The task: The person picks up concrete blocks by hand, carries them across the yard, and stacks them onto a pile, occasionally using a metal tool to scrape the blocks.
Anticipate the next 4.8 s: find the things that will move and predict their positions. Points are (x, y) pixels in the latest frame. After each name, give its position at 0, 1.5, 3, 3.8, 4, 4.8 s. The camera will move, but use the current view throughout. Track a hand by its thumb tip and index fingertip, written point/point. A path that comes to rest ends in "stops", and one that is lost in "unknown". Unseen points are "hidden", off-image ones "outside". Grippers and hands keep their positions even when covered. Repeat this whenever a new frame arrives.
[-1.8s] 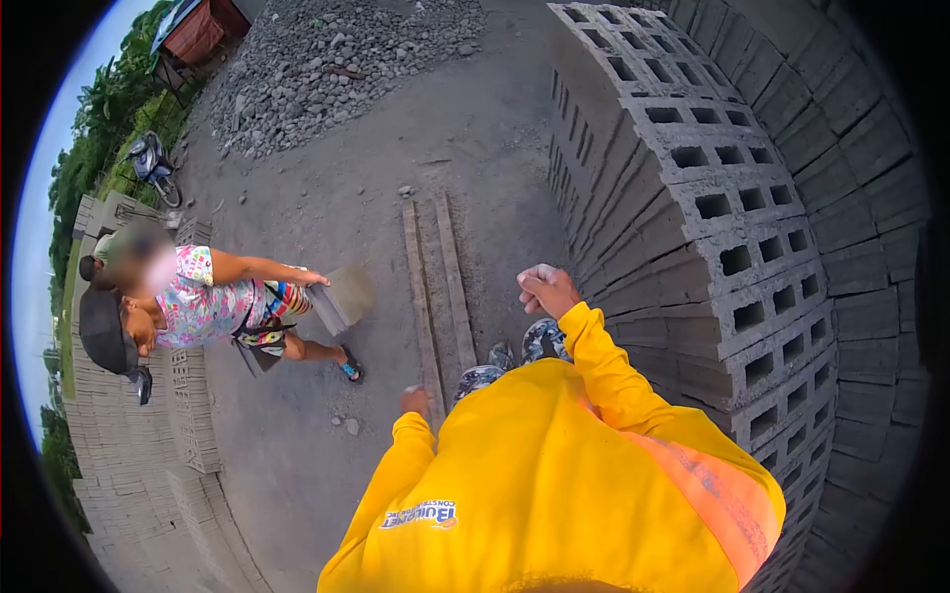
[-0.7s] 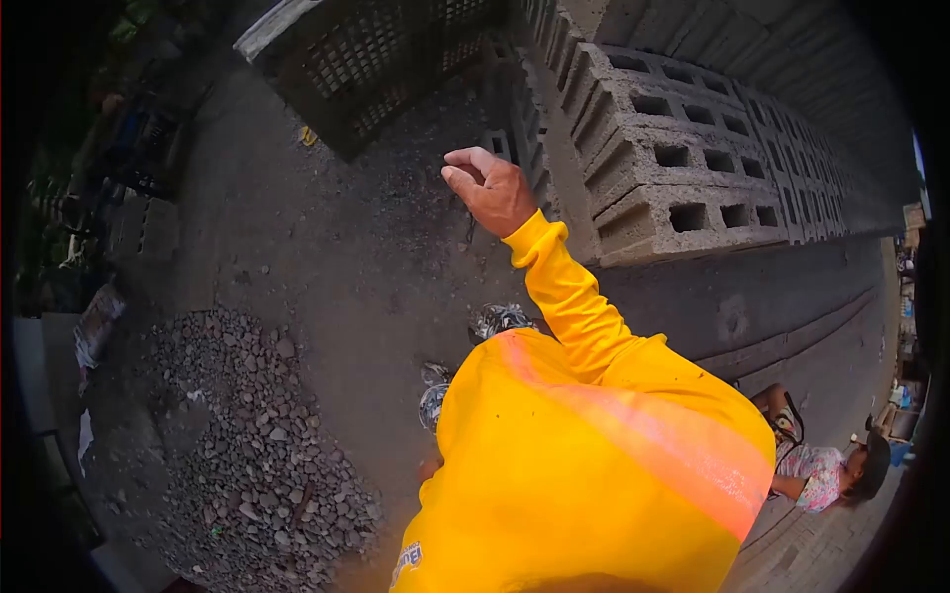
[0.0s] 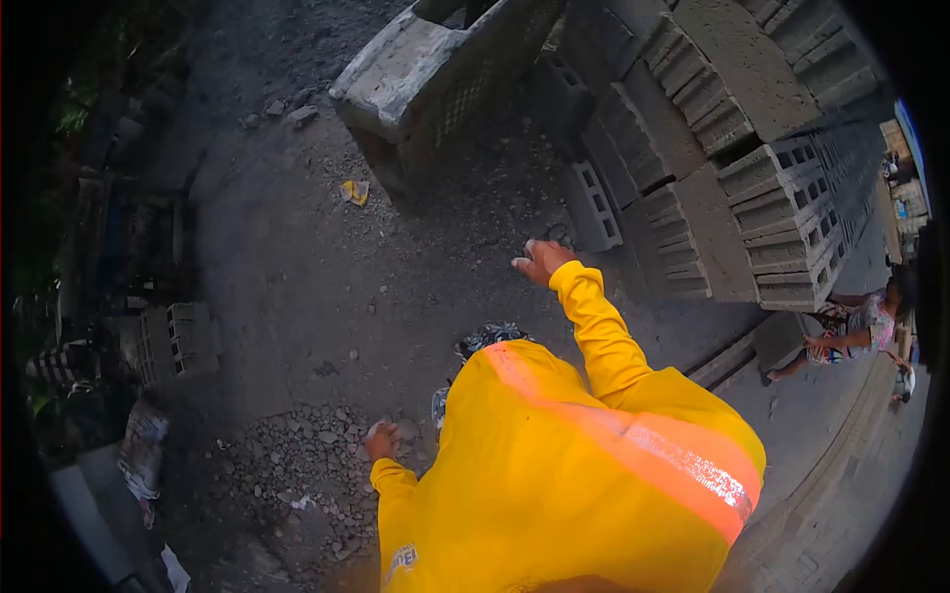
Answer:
left hand: (380, 424)/(384, 422) (175, 189)/(180, 192) (128, 143)/(131, 144) (117, 118)/(119, 119) (121, 113)/(122, 116) (131, 91)/(131, 93)
right hand: (526, 266)/(530, 256) (225, 83)/(231, 86) (148, 92)/(150, 93) (155, 91)/(156, 93) (148, 83)/(150, 85) (143, 96)/(143, 99)

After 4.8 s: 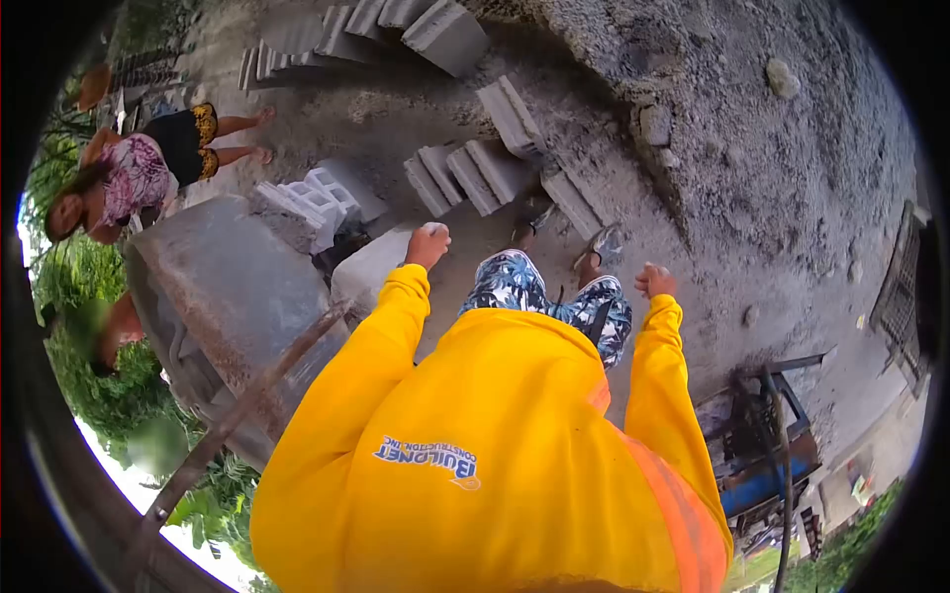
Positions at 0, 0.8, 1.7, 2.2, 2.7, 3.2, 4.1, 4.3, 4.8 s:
gray hollow concrete block: (576, 202) (572, 195) (633, 360) (635, 397) (706, 419) (792, 414) (859, 424) (859, 425) (850, 429)
gray hollow concrete block: (496, 170) (496, 170) (504, 175) (624, 240) (759, 262) (842, 270) (887, 307) (894, 321) (895, 368)
left hand: (445, 229)/(448, 233) (508, 242)/(504, 235) (497, 215)/(505, 207) (598, 260)/(615, 243) (757, 293)/(758, 273) (851, 297)/(851, 280) (895, 325)/(896, 314) (900, 339)/(901, 329) (901, 382)/(902, 371)
right hand: (645, 262)/(641, 269) (602, 206)/(599, 209) (622, 375)/(643, 372) (616, 415)/(634, 405) (695, 436)/(702, 430) (792, 423)/(792, 419) (864, 430)/(860, 429) (866, 429)/(861, 428) (857, 432)/(851, 431)

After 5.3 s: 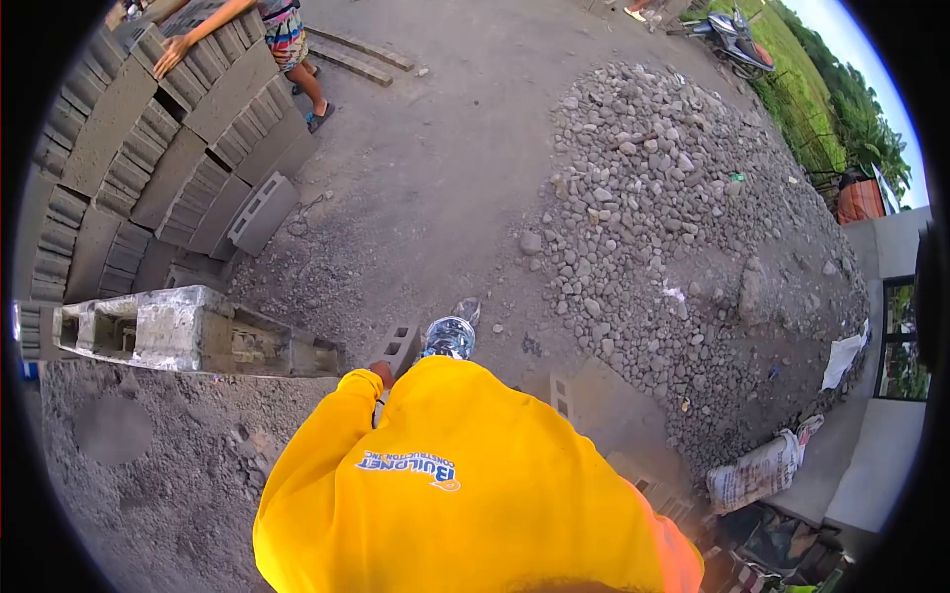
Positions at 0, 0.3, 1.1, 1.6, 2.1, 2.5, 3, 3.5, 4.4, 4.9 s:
gray hollow concrete block: (561, 397) (577, 266) (539, 32) outside outside outside outside outside outside outside
gray hollow concrete block: (395, 356) (417, 233) (432, 52) outside outside outside outside outside outside outside
left hand: (396, 383)/(385, 371) (417, 263)/(402, 252) (440, 55)/(428, 61) outside outside outside outside outside outside outside
right hand: (545, 426)/(559, 410) (569, 290)/(579, 279) (543, 37)/(546, 38) outside outside outside outside outside outside outside

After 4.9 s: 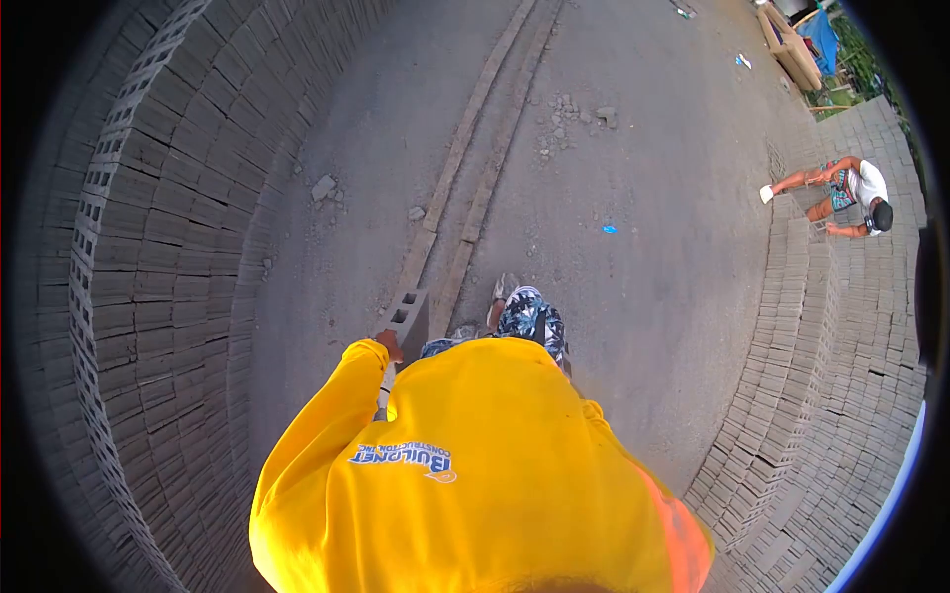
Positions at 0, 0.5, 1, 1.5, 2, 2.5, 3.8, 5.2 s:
gray hollow concrete block: (550, 361) (589, 199) (568, 68) outside outside outside outside outside
gray hollow concrete block: (404, 325) (433, 158) (422, 70) outside outside outside outside outside
left hand: (402, 360)/(390, 340) (438, 172)/(418, 169) (433, 65)/(418, 71) outside outside outside outside outside
right hand: (550, 403)/(565, 380) (590, 205)/(593, 195) (570, 53)/(576, 53) outside outside outside outside outside

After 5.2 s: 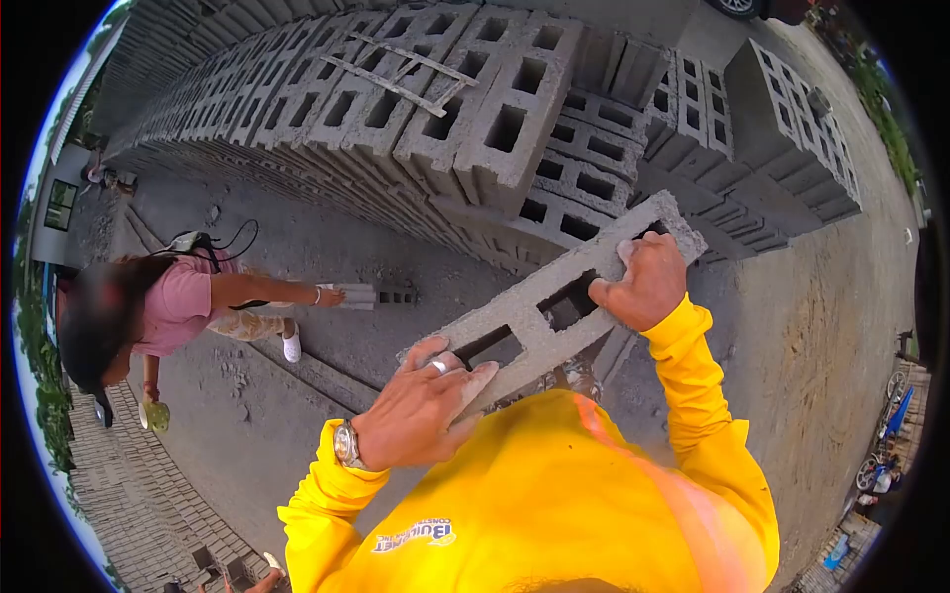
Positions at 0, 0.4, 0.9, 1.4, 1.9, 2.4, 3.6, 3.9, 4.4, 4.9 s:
gray hollow concrete block: (612, 353) (612, 353) (612, 353) (612, 353) (612, 353) (611, 319) (585, 353) (618, 292) (617, 136) (613, 141)
gray hollow concrete block: (549, 308) (593, 125) (582, 116) (577, 141) stops
left hand: (471, 419)/(493, 366) (591, 226)/(583, 174) (598, 178)/(583, 139) (522, 363)/(511, 349) (541, 398)/(530, 392) (634, 338)/(627, 325) (580, 403)/(585, 367) (604, 372)/(613, 323) (624, 207)/(620, 162) (616, 218)/(610, 186)
right hand: (600, 282)/(627, 270) (616, 95)/(628, 83) (590, 88)/(593, 67) (634, 273)/(636, 268) (667, 437)/(668, 439) (713, 424)/(711, 428) (603, 340)/(614, 333) (641, 267)/(656, 259) (615, 119)/(622, 109) (608, 118)/(614, 103)

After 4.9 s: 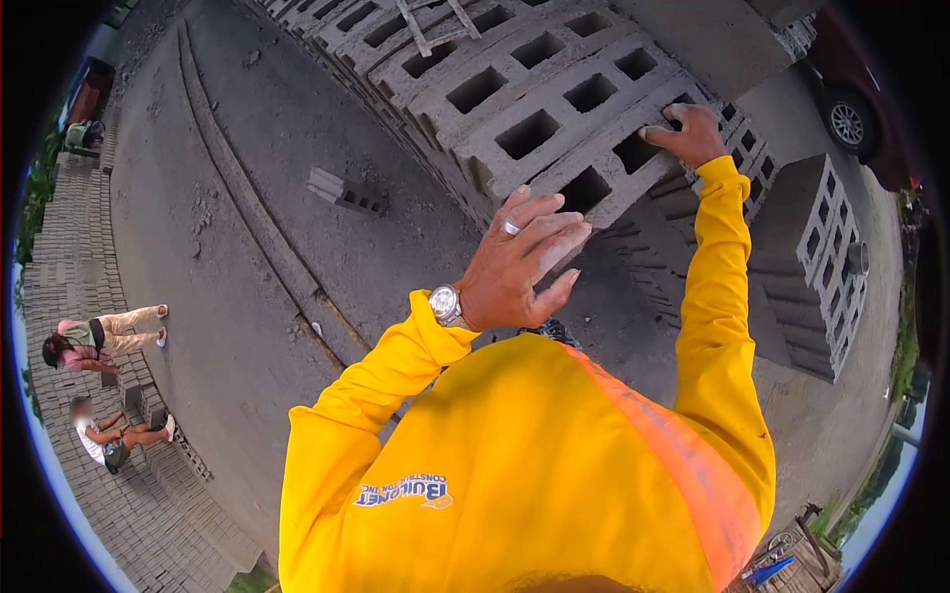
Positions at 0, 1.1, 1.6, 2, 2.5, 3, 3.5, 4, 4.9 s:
gray hollow concrete block: (344, 193) (344, 193) (344, 193) (342, 191) (324, 194) (270, 134) (247, 84) (210, 48) hidden
left hand: (561, 273)/(575, 225) (277, 299)/(278, 299) (250, 336)/(253, 341) (218, 313)/(223, 317) (231, 322)/(237, 329) (192, 268)/(196, 272) (171, 189)/(174, 193) (145, 121)/(147, 122) (141, 99)/(143, 100)
right hand: (649, 126)/(672, 113) (337, 190)/(348, 196) (356, 180)/(367, 194) (352, 181)/(357, 192) (328, 175)/(345, 183) (271, 150)/(280, 138) (248, 91)/(254, 88) (209, 52)/(215, 48) unknown

